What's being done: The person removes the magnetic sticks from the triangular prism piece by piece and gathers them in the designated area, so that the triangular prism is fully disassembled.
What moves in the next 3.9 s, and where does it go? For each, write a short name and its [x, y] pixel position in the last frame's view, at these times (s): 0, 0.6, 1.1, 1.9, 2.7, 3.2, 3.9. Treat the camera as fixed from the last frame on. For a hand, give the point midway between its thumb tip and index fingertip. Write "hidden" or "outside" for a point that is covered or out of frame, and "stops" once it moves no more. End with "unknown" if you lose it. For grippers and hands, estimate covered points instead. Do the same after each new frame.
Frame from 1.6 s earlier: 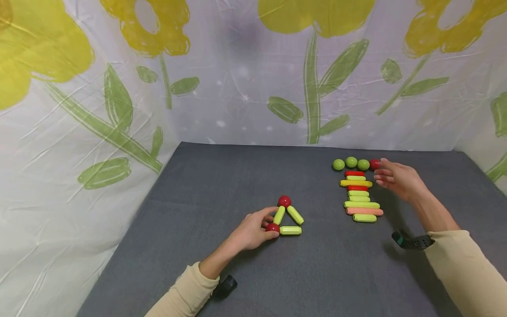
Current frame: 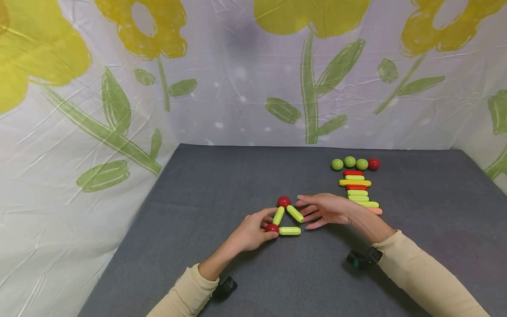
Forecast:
short lime-green magnetic stick: [295, 214] [295, 213] [297, 213] [309, 211] [346, 208] [364, 222] [368, 225]
right hand: [291, 200] [283, 205] [283, 208] [301, 203] [343, 202] [362, 217] [367, 224]

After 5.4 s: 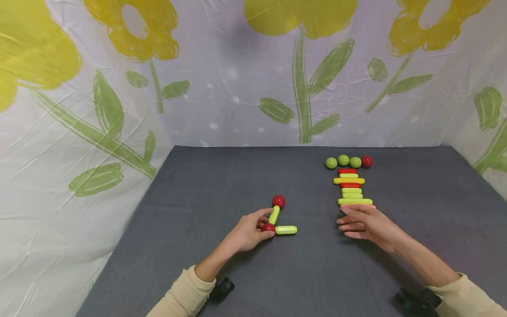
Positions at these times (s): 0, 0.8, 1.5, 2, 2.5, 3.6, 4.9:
red magnetic ball: [279, 202] [279, 202] [278, 202] [278, 201] [279, 200] [282, 197] [337, 168]
right hand: [335, 208] [292, 198] [276, 192] [273, 195] [272, 196] [276, 193] [331, 162]

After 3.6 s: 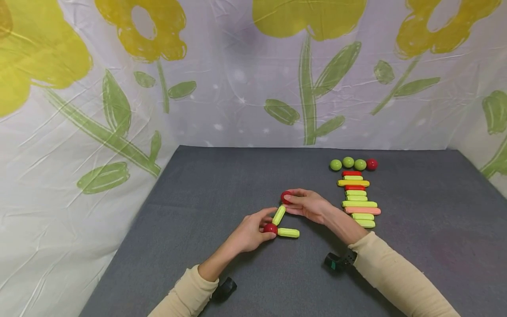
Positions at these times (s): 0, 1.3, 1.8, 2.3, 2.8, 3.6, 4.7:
red magnetic ball: [287, 198] [341, 170] [367, 160] [385, 158] [388, 163] [383, 165] [383, 165]
right hand: [280, 194] [336, 164] [359, 156] [375, 153] [377, 158] [376, 161] [380, 160]

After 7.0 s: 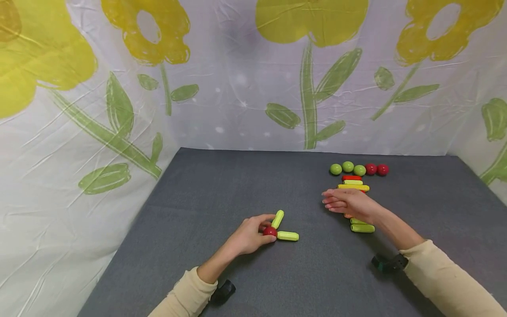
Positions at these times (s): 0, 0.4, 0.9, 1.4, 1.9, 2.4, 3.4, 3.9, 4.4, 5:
short lime-green magnetic stick: [288, 236] [288, 236] [288, 236] [287, 237] [288, 237] [305, 223] [349, 226] [356, 232] [361, 236] [363, 234]
right hand: [319, 193] [294, 213] [279, 230] [277, 237] [279, 237] [296, 220] [341, 218] [353, 226] [359, 234] [364, 233]

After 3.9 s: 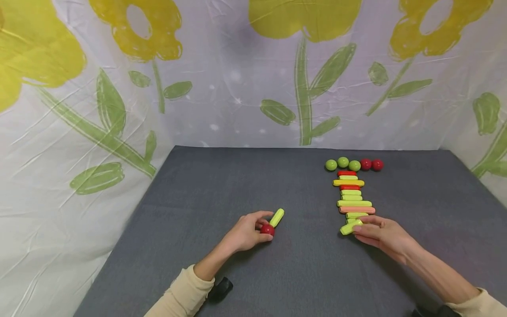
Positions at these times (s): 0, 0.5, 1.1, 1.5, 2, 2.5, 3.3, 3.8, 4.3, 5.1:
short lime-green magnetic stick: [351, 227] [356, 231] [358, 229] [363, 232] stops
short lime-green magnetic stick: [276, 217] [277, 218] [278, 218] [278, 218] [279, 219] [279, 219] [278, 218] [277, 218] [278, 219] [297, 211]
right hand: [348, 221] [354, 229] [359, 228] [355, 228] [343, 225] [304, 216] [272, 215] [271, 214] [271, 214] [291, 207]

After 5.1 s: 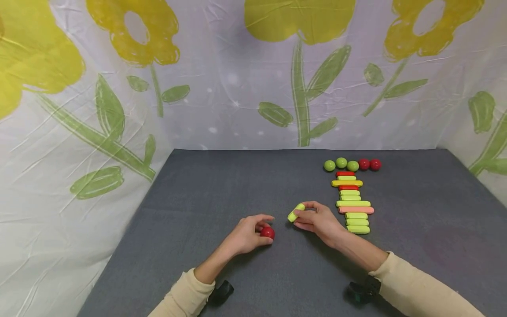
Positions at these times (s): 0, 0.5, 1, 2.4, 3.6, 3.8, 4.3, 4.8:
short lime-green magnetic stick: [296, 212] [315, 215] [332, 229] [362, 238] stops
red magnetic ball: [268, 233] [269, 231] [269, 224] [273, 226] [306, 174] [308, 171] [310, 172] [318, 168]
left hand: [267, 229] [268, 226] [267, 219] [273, 220] [303, 169] [304, 165] [305, 165] [310, 162]
right hand: [290, 208] [308, 210] [326, 221] [361, 237] [348, 242] stops

